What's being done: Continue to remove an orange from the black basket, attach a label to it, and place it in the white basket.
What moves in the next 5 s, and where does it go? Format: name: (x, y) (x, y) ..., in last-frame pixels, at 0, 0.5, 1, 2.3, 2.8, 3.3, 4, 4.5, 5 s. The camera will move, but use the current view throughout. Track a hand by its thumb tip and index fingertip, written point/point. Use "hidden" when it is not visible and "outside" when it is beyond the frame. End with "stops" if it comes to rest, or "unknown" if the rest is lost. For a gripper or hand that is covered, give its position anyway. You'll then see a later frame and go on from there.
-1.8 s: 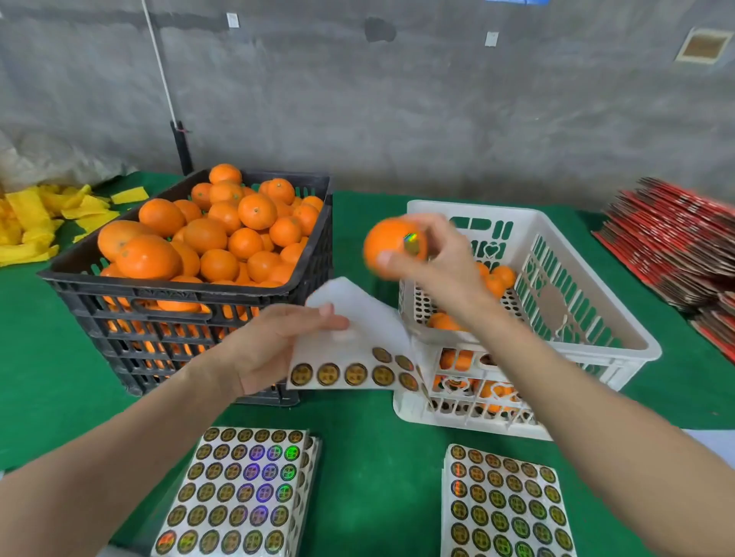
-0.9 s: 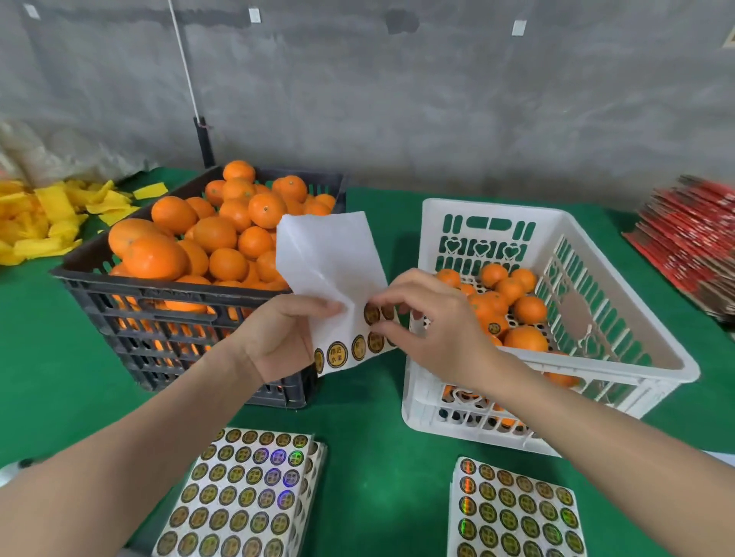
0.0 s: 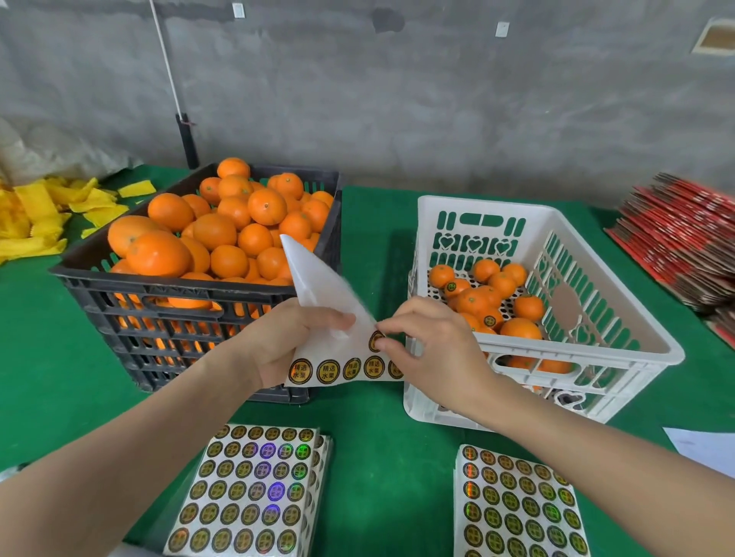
label backing sheet: (335, 327) (341, 335) (349, 364) (387, 453) stops
orange: (158, 255) (158, 255) (158, 255) (356, 290) (374, 306) (380, 312) (479, 277) (488, 295) (498, 314)
orange: hidden hidden hidden (295, 271) (295, 271) (295, 271) (295, 271) (292, 239) (288, 204)
round holographic label: (378, 341) (373, 349) (347, 256) (383, 281) (394, 310) (395, 312) hidden hidden (495, 322)
round holographic label: hidden hidden (383, 419) (431, 478) stops
left hand: (354, 328)/(361, 314) (349, 337)/(359, 332) (313, 298)/(304, 326) (361, 273)/(380, 273) (363, 282)/(389, 288) (368, 289)/(393, 295) (260, 170)/(282, 187) unknown
right hand: (377, 337)/(375, 327) (379, 340)/(386, 344) (357, 313)/(358, 256) (395, 289)/(394, 290) (393, 305)/(397, 311) (386, 308)/(396, 307) (465, 291)/(479, 273) (408, 244)/(409, 228) (380, 413)/(362, 374)

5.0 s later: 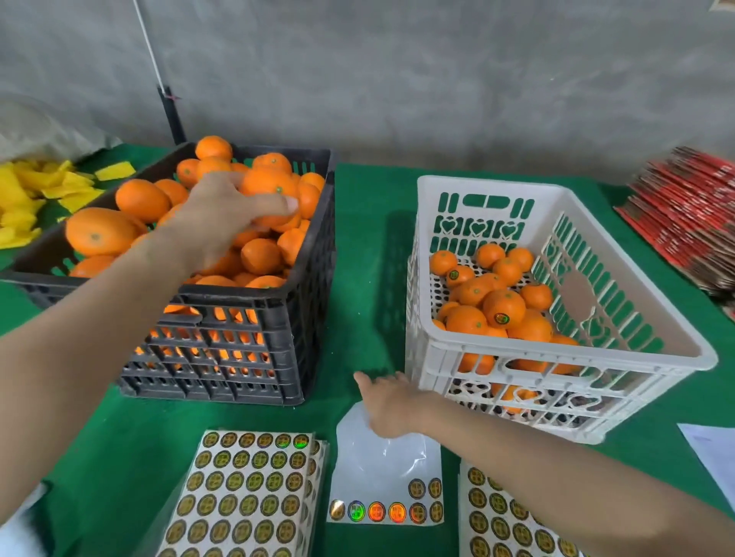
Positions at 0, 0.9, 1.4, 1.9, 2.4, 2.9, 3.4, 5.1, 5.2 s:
label backing sheet: (387, 465) (318, 368) (311, 377) (326, 354) (373, 358) (416, 362) (422, 371) (350, 308) (340, 316)
orange: (268, 193) (250, 302) (250, 290) (250, 278) (298, 272) (352, 269) (360, 276) hidden hidden
round holographic label: (434, 488) (393, 370) (386, 370) (412, 336) (459, 216) (377, 287) (382, 283) hidden hidden
round holographic label: (416, 488) (371, 366) (355, 366) (376, 330) (430, 339) hidden hidden (399, 299) (395, 307)
round holographic label: (436, 512) (409, 430) (394, 383) (411, 341) (471, 357) hidden hidden (444, 309) (434, 318)
left hand: (299, 204)/(281, 197) (242, 296)/(266, 287) unknown
right hand: (379, 417)/(360, 374) (387, 358)/(374, 349) (381, 366)/(373, 352) (408, 328)/(407, 321) (455, 204)/(465, 190) (377, 277)/(377, 267) (380, 273)/(381, 263) (411, 297)/(394, 270) (400, 302)/(389, 285)

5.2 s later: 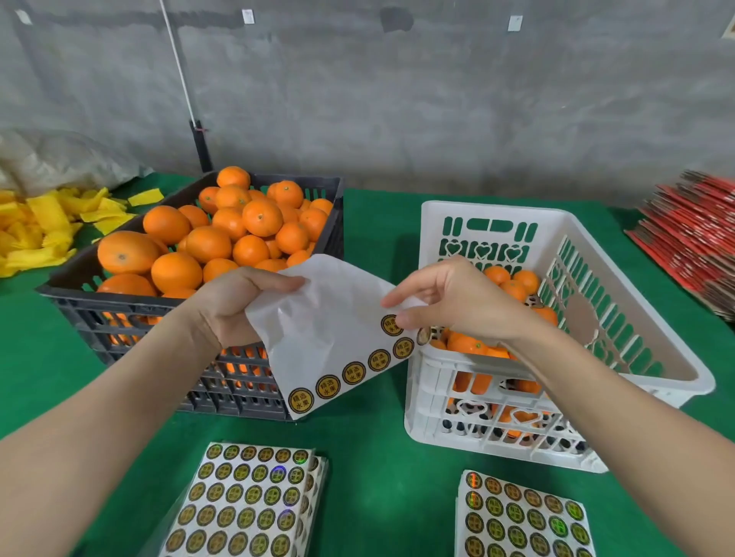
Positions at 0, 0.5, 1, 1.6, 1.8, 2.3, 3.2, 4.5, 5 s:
label backing sheet: (333, 331) (326, 358) (335, 365) (376, 431) (362, 456) (369, 452) (363, 455) stops
orange: (129, 253) (129, 253) (129, 253) (129, 253) (119, 247) (294, 257) (357, 322) (473, 271) hidden
round holographic label: (392, 325) (376, 347) (361, 267) (370, 307) (387, 330) (368, 333) (378, 332) hidden hidden
round holographic label: (424, 335) (414, 356) (409, 401) (456, 467) (444, 500) (425, 481) (419, 463) stops
round holographic label: hidden hidden (387, 408) (427, 478) (416, 508) (405, 489) (405, 471) stops
round holographic label: hidden hidden (360, 414) (399, 487) (387, 514) (387, 497) (390, 481) stops
left hand: (316, 285)/(332, 285) (288, 312)/(314, 316) (295, 318)/(318, 317) (212, 282)/(196, 269) (202, 277)/(185, 270) (287, 218)/(304, 228) (358, 296)/(386, 301) (299, 185)/(322, 210) unknown
right hand: (390, 319)/(379, 303) (373, 339)/(365, 338) (358, 313)/(358, 263) (361, 378)/(366, 307) (373, 401)/(383, 328) (376, 394)/(364, 332) (374, 319)/(372, 324) (465, 283)/(479, 260) (421, 262)/(423, 237)

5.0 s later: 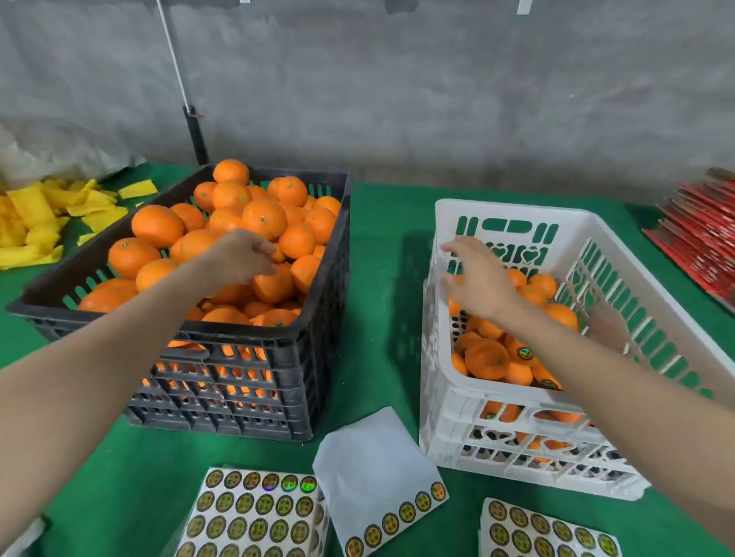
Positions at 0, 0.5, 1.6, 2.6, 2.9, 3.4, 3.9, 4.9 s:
label backing sheet: (377, 480) (376, 487) (341, 458) (320, 440) (328, 444) (371, 438) (381, 491) (429, 466)
orange: hidden (262, 255) (333, 351) (312, 318) (316, 316) (337, 326) (384, 360) (409, 356)
round holographic label: (438, 492) (438, 492) (467, 450) (458, 431) (467, 418) (501, 393) (449, 290) (477, 316)
round holographic label: (423, 501) (423, 501) (425, 428) (412, 402) (418, 391) (447, 362) (473, 457) (500, 414)
round holographic label: (407, 512) (407, 512) (401, 453) (386, 423) (393, 416) (428, 391) (446, 479) (490, 439)
right hand: (441, 273)/(443, 243) (368, 413)/(365, 378) (437, 425)/(430, 408) (444, 411)/(441, 400) (455, 397)/(457, 383) (491, 362)/(492, 366) (414, 410)/(427, 278) (472, 304)/(464, 296)

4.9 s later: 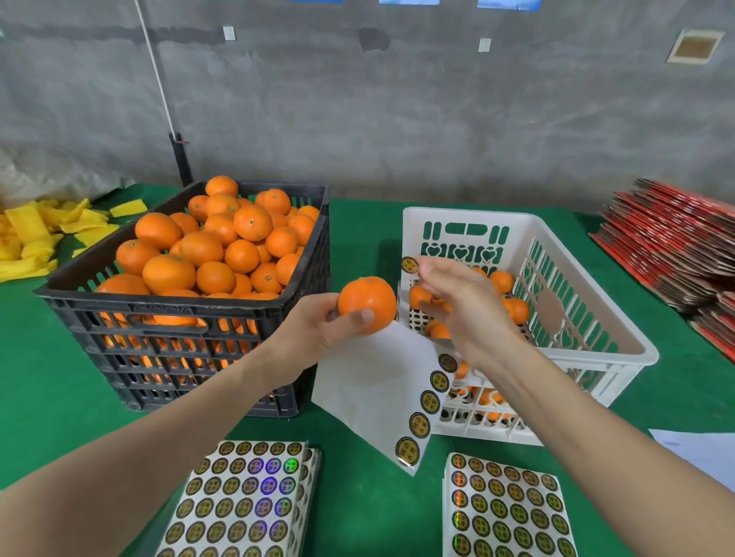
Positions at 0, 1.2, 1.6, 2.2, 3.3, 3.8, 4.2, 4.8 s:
label backing sheet: (385, 388) (366, 380) (347, 347) (323, 345) (322, 369) (347, 405) (365, 451) (365, 451)
orange: (366, 304) (394, 286) (509, 305) (525, 321) stops
orange: (169, 273) (169, 273) (169, 273) (169, 273) (169, 273) (169, 271) (226, 228) (336, 298)
round holographic label: (447, 363) (437, 364) (417, 337) (398, 327) (335, 244) (370, 297) (368, 309) (366, 296)
round holographic label: (439, 381) (421, 385) (399, 358) (380, 350) (369, 395) (377, 437) (390, 476) (390, 476)
left hand: (375, 313)/(357, 333) (391, 311)/(383, 303) (338, 297)/(351, 270) (313, 298)/(329, 271) (299, 327)/(317, 302) (187, 285)/(150, 263) (218, 219)/(229, 209) (329, 271)/(362, 284)
right hand: (412, 265)/(407, 260) (394, 292)/(393, 260) (496, 301)/(509, 296) (399, 336)/(386, 315) (339, 322)/(330, 244) (359, 365)/(369, 295) (363, 368)/(363, 307) (368, 284)/(364, 286)

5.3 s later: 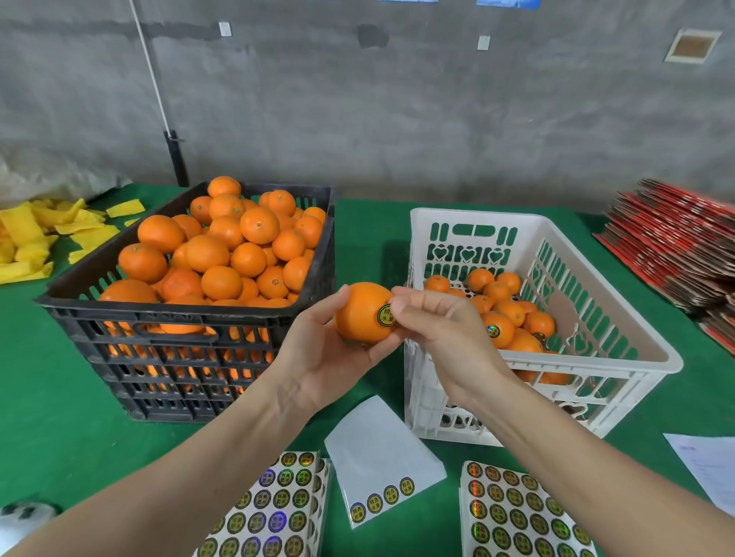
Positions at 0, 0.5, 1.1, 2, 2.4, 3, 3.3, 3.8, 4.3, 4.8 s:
label backing sheet: (380, 459) (380, 459) (380, 459) (380, 459) (375, 468) (364, 432) (350, 374) (349, 370) (346, 372) (350, 359)
orange: (366, 312) (373, 313) (444, 248) hidden hidden hidden hidden hidden hidden hidden
orange: (222, 283) (222, 283) (222, 283) (225, 279) (279, 225) (352, 354) (337, 304) (335, 293) (331, 297) (326, 295)
round holographic label: (387, 315) (385, 309) (452, 244) hidden hidden hidden hidden hidden hidden hidden
round holographic label: (407, 487) (407, 487) (407, 487) (407, 487) (409, 488) (421, 439) (409, 379) (408, 368) (409, 367) (455, 316)
left hand: (360, 288)/(388, 302) (363, 294)/(393, 302) (292, 208)/(315, 220) (246, 284)/(215, 259) (299, 235)/(283, 208) (366, 358)/(344, 370) (357, 306)/(324, 318) (353, 291)/(339, 306) (344, 292)/(340, 298) (340, 288)/(333, 296)
right hand: (388, 304)/(382, 306) (384, 300)/(384, 296) (428, 260)/(450, 232) (363, 304)/(355, 290) (388, 444)/(375, 398) (381, 383)/(387, 357) (407, 372)/(400, 351) (403, 369)/(395, 356) (401, 362)/(397, 351) (448, 315)/(452, 306)

